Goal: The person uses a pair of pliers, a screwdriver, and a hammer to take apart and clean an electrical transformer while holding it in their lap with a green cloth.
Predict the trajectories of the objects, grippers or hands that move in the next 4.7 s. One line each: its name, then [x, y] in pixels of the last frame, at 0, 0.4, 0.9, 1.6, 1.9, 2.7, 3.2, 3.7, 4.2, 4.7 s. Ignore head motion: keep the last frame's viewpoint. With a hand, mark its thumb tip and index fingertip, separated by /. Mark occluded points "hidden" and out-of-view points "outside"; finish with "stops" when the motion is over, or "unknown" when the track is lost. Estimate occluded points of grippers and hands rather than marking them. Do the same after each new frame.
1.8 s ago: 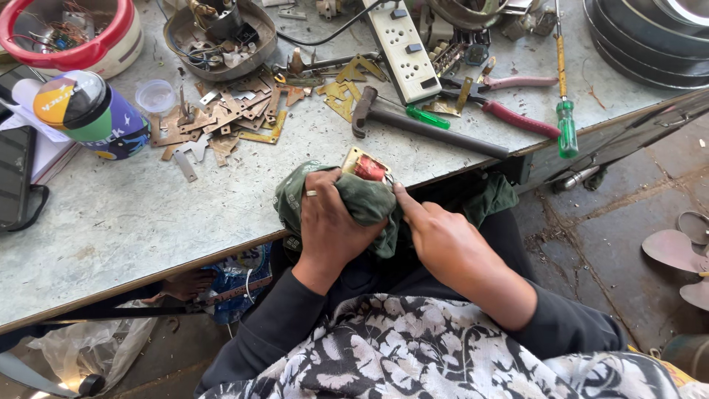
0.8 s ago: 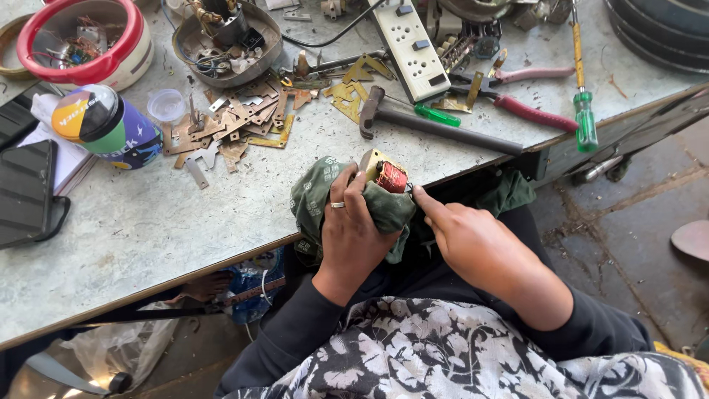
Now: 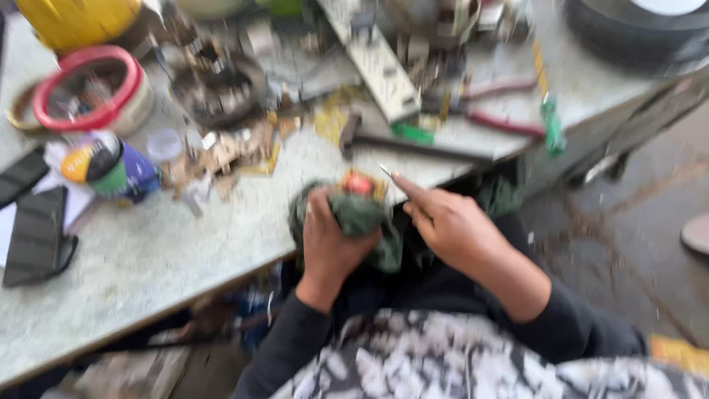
small transformer with copper coil: [360, 185] [357, 186] [355, 176] [351, 183] [354, 178] [359, 182] [346, 177] [344, 180] [339, 180] [333, 167]
green cloth: [354, 219] [345, 223] [342, 215] [328, 217] [336, 209] [338, 211] [334, 211] [328, 217] [327, 221] [335, 215]
small green screwdriver with yellow collar: [408, 190] [418, 188] [385, 193] [420, 181] [416, 200] [414, 190] [403, 187] [386, 138] [389, 150] [389, 150]
left hand: [382, 226]/[338, 188] [355, 227]/[332, 180] [358, 217]/[335, 176] [337, 218]/[318, 162] [377, 223]/[315, 161] [380, 222]/[333, 169] [367, 216]/[319, 163] [341, 214]/[319, 170] [317, 201]/[305, 166] [341, 200]/[304, 146]
right hand: [411, 211]/[400, 173] [409, 196]/[405, 179] [386, 202]/[378, 181] [422, 196]/[406, 167] [426, 219]/[402, 190] [431, 213]/[401, 192] [412, 203]/[387, 188] [385, 159]/[364, 138] [352, 222]/[347, 159] [359, 192]/[320, 167]

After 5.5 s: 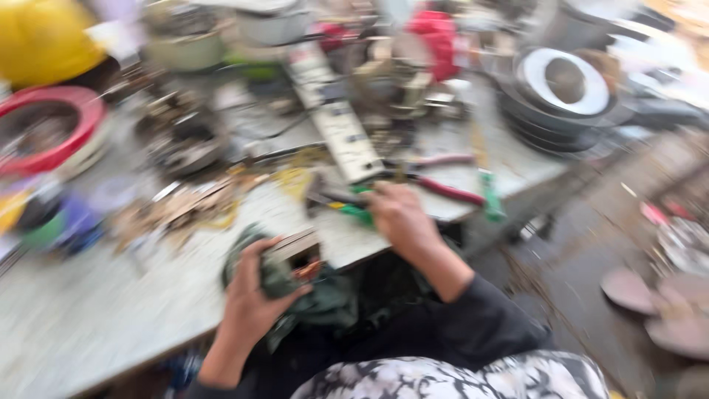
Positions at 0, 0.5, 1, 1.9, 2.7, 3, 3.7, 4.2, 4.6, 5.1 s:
small transformer with copper coil: [298, 253] [299, 253] [300, 252] [303, 243] [313, 271] [312, 272] [310, 273] [302, 248] [297, 242] [291, 232]
green cloth: [290, 288] [293, 290] [302, 286] [304, 273] [300, 295] [300, 296] [301, 296] [294, 287] [287, 284] [284, 289]
claw hammer: [360, 201] [352, 208] [372, 174] [345, 217] [432, 269] [413, 284] [389, 276] [356, 217] [354, 210] [354, 210]
left hand: [308, 290]/[275, 242] [310, 285]/[270, 242] [311, 280]/[273, 236] [308, 279]/[271, 233] [306, 306]/[289, 253] [303, 309]/[290, 255] [304, 307]/[287, 250] [300, 267]/[267, 236] [305, 269]/[265, 231] [288, 257]/[244, 222]
right hand: [374, 210]/[369, 196] [364, 218]/[363, 196] [382, 182]/[385, 171] [354, 225]/[347, 226] [436, 291]/[428, 258] [438, 305]/[415, 273] [414, 300]/[387, 270] [361, 225]/[334, 205] [354, 192]/[341, 183] [400, 169]/[394, 151]

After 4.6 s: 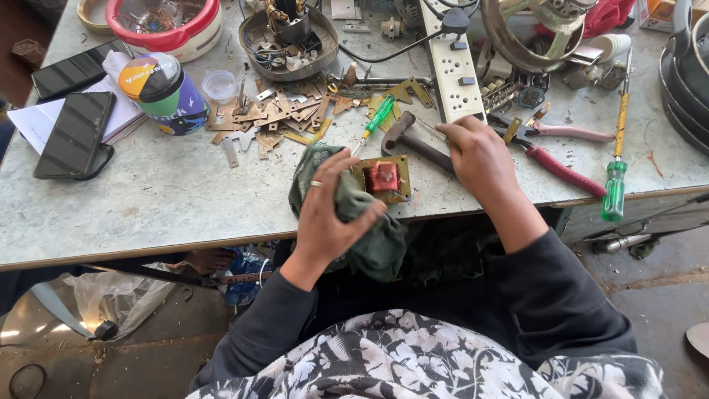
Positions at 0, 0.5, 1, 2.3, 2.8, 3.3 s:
green cloth: [354, 216] [350, 220] [320, 210] [330, 206] [314, 208] [314, 208]
colourful Fastrack tin: [165, 94] [165, 94] [165, 94] [165, 94] [162, 91] [195, 145]
left hand: [384, 207]/[355, 159] [367, 191]/[336, 144] [322, 157]/[275, 115] [278, 154]/[258, 135] [211, 74]/[105, 27] [261, 127]/[143, 84]
right hand: [451, 142]/[440, 128] [517, 128]/[517, 105] [546, 142]/[549, 120] [595, 160]/[617, 143] [626, 208]/[661, 183] [579, 260]/[619, 228]

